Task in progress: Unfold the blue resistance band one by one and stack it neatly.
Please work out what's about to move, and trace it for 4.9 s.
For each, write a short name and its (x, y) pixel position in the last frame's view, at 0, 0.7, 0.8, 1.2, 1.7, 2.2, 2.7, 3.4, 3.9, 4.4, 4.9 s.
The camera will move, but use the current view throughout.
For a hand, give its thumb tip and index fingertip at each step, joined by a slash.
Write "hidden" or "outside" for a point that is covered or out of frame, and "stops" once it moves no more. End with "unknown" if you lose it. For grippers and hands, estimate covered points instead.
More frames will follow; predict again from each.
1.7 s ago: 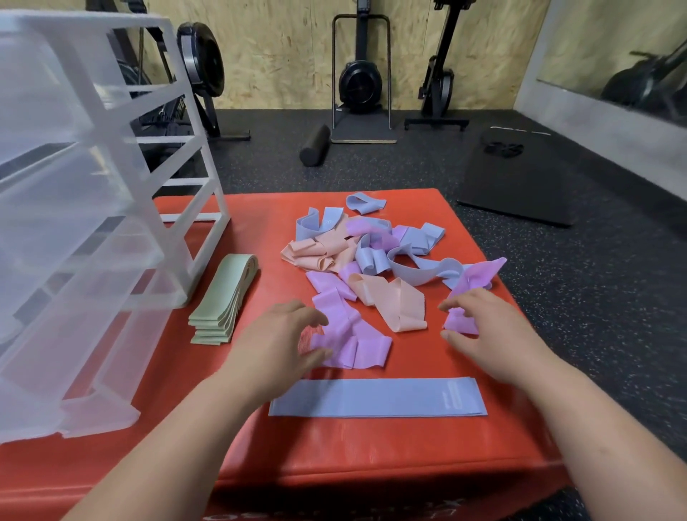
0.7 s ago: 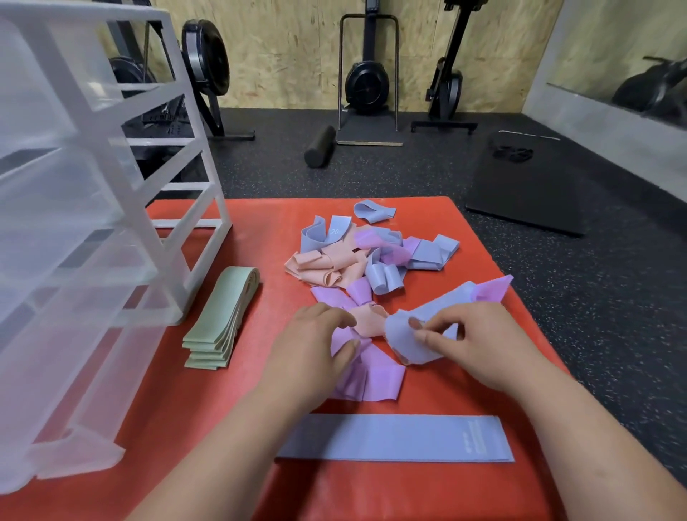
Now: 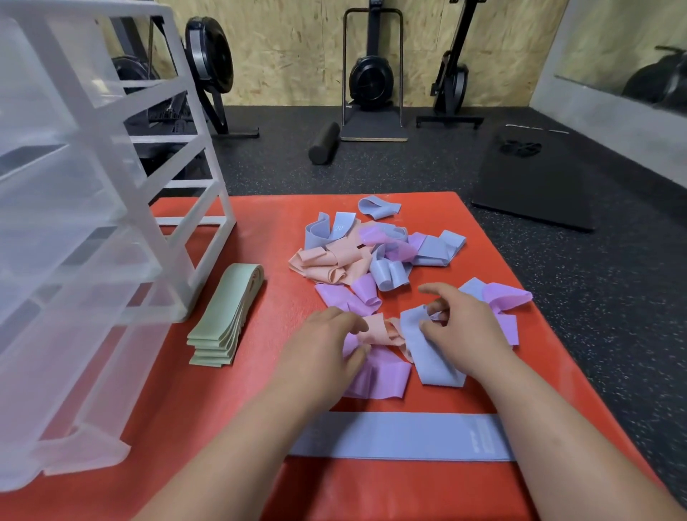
blue resistance band: (429, 344) (397, 342) (386, 332) (392, 332) (397, 313) (400, 296) (403, 355) (395, 419) (397, 423) stops
left hand: (363, 346)/(365, 329) (367, 319)/(377, 324) (353, 320)/(365, 320) (367, 322)/(376, 320) (334, 297)/(336, 292) (296, 290)/(296, 286) (291, 353)/(287, 342) (286, 409)/(283, 397) (294, 412)/(288, 398) (279, 414)/(284, 395) (309, 461)/(317, 406)
right hand: (427, 323)/(419, 291) (381, 358)/(368, 309) (395, 343)/(384, 305) (387, 331)/(379, 304) (458, 328)/(455, 319) (504, 312)/(508, 305) (512, 357)/(511, 339) (501, 431)/(500, 403) (513, 433)/(507, 412) (512, 436)/(502, 412) (508, 476)/(488, 427)

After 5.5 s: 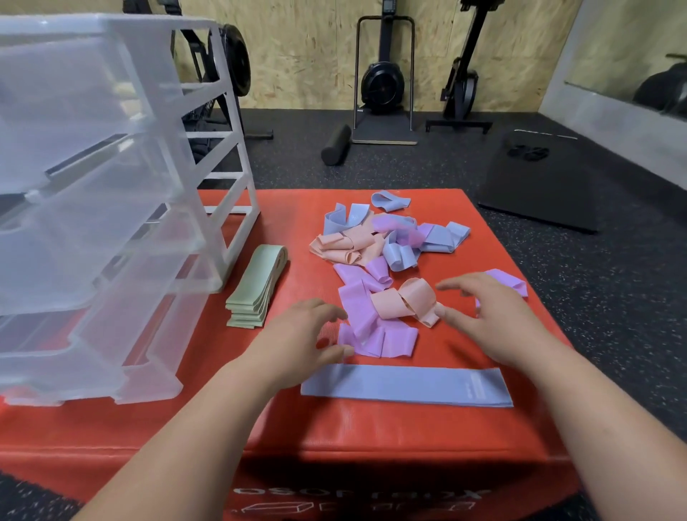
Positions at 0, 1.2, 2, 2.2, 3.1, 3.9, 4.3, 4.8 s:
blue resistance band: (400, 256) (452, 275) (452, 313) (457, 319) (444, 303) (449, 261) (469, 285) (429, 342)
left hand: (353, 348)/(346, 314) (359, 301)/(360, 285) (396, 293)/(401, 283) (393, 295)/(397, 284) (405, 283)/(401, 257) (422, 306)/(421, 297) (391, 311)/(393, 301) (328, 342)/(335, 325)
right hand: (438, 311)/(435, 289) (489, 265)/(497, 236) (500, 354)/(473, 340) (491, 327)/(470, 312) (444, 266)/(442, 259) (482, 212)/(483, 205) (547, 258)/(547, 254) (523, 344)/(520, 343)

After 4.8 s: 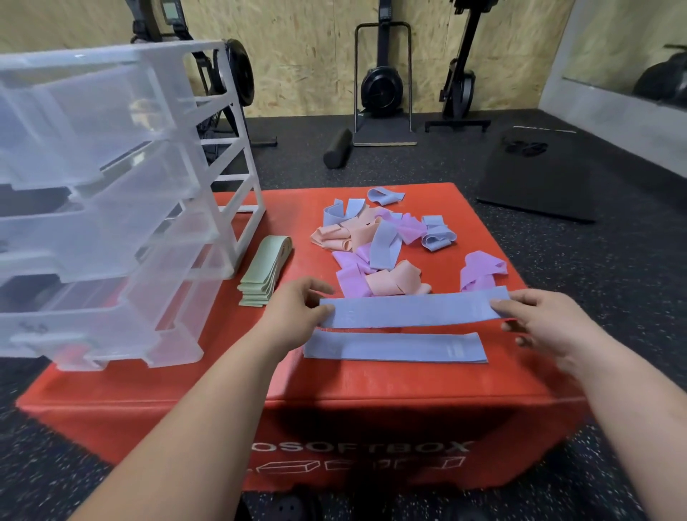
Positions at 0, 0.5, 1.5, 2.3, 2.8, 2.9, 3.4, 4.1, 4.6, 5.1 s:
blue resistance band: (413, 309) (395, 341) (396, 346) stops
blue resistance band: (384, 245) (384, 245) (384, 245) (384, 245) (401, 235) (410, 230) (435, 257) (402, 269) (384, 266) (385, 257)
left hand: (326, 311)/(331, 296) (305, 324)/(314, 310) (325, 359)/(334, 319) (349, 302)/(346, 278) (346, 284)/(348, 267) (344, 283)/(346, 267) (349, 277)/(352, 263) (383, 255)/(387, 251) (370, 251)/(372, 252) (310, 239)/(313, 241)
right hand: (493, 307)/(491, 306) (475, 332)/(479, 319) (477, 372)/(463, 335) (381, 276)/(379, 260) (409, 244)/(407, 237) (425, 231)/(424, 224) (462, 239)/(455, 225) (400, 257)/(404, 240) (384, 274)/(384, 262) (438, 268)/(438, 258)

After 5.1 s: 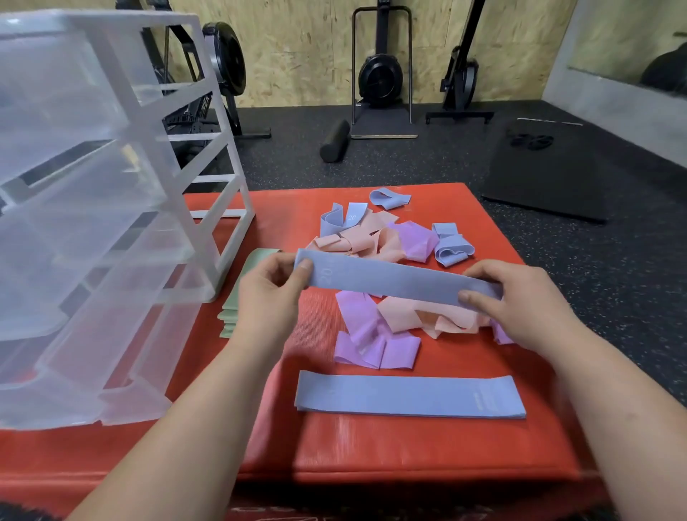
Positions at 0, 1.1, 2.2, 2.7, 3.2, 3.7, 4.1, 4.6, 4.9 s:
blue resistance band: (395, 280) (408, 393) stops
blue resistance band: (452, 245) (452, 245) (452, 245) (452, 245) (452, 245) (452, 245) (452, 246) (438, 254) (417, 283)
left hand: (304, 263)/(308, 265) (305, 377)/(308, 362) (331, 414)/(339, 358) (356, 365)/(350, 320) (371, 304)/(363, 279) (365, 299)/(365, 273) (363, 309)/(363, 286) (382, 289)/(384, 265) (396, 277)/(390, 241)
right hand: (462, 298)/(462, 287) (495, 394)/(489, 376) (504, 424)/(485, 376) (463, 363)/(460, 325) (433, 283)/(444, 265) (429, 280)/(440, 264) (440, 277)/(445, 256) (464, 230)/(465, 215) (428, 267)/(418, 250)

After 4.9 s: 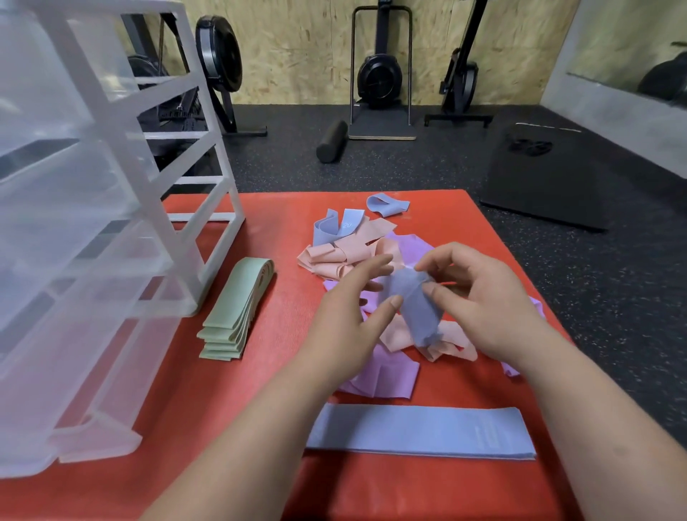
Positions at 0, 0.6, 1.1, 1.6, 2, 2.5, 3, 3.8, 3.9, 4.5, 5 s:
blue resistance band: (416, 302) (416, 301) (387, 333) (396, 328) (399, 328) (375, 291) (390, 317) (407, 419) stops
left hand: (395, 299)/(389, 258) (387, 287)/(381, 258) (364, 294)/(359, 269) (363, 274)/(361, 266) (379, 281)/(384, 283) (313, 253)/(316, 254) (272, 288)/(276, 294) (291, 399)/(283, 405) (294, 401)/(287, 407) (300, 409)/(293, 381) (320, 453)/(330, 385)
right hand: (430, 289)/(420, 271) (429, 292)/(417, 284) (409, 311)/(400, 288) (404, 292)/(401, 281) (396, 288)/(394, 281) (409, 329)/(408, 313) (490, 342)/(490, 324) (515, 419)/(525, 413) (511, 420)/(519, 412) (509, 429)/(521, 405) (508, 467)/(484, 408)

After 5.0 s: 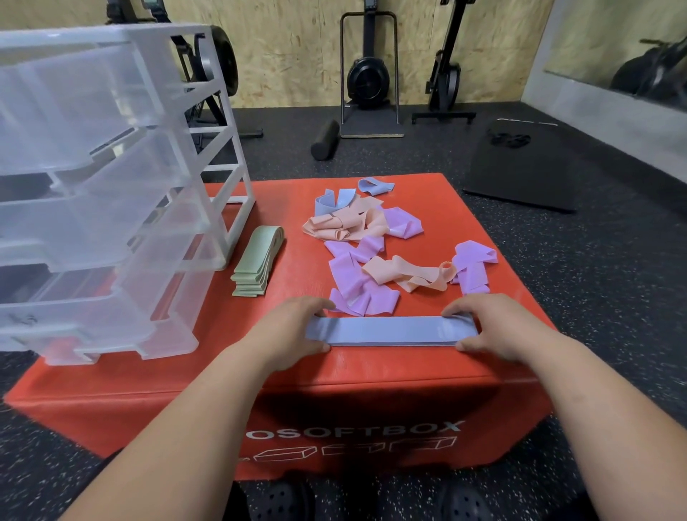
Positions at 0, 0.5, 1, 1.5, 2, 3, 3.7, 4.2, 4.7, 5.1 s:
blue resistance band: (333, 201) (333, 201) (333, 201) (333, 201) (378, 247) (391, 270) (365, 267) (358, 241) (379, 271) (391, 312)
left hand: (328, 347)/(333, 303) (343, 329)/(342, 286) (329, 264)/(323, 243) (325, 258)/(319, 240) (324, 256)/(323, 240) (353, 265)/(352, 251) (350, 234)/(348, 227) (312, 209)/(312, 208) (292, 256)/(290, 260) (308, 302)/(300, 296)
right hand: (459, 348)/(444, 314) (434, 320)/(430, 290) (355, 243)/(354, 225) (309, 221)/(327, 228) (384, 240)/(377, 213) (403, 254)/(407, 254) (364, 250)/(357, 243) (390, 255)/(383, 248) (437, 268)/(433, 262) (465, 308)/(454, 294)

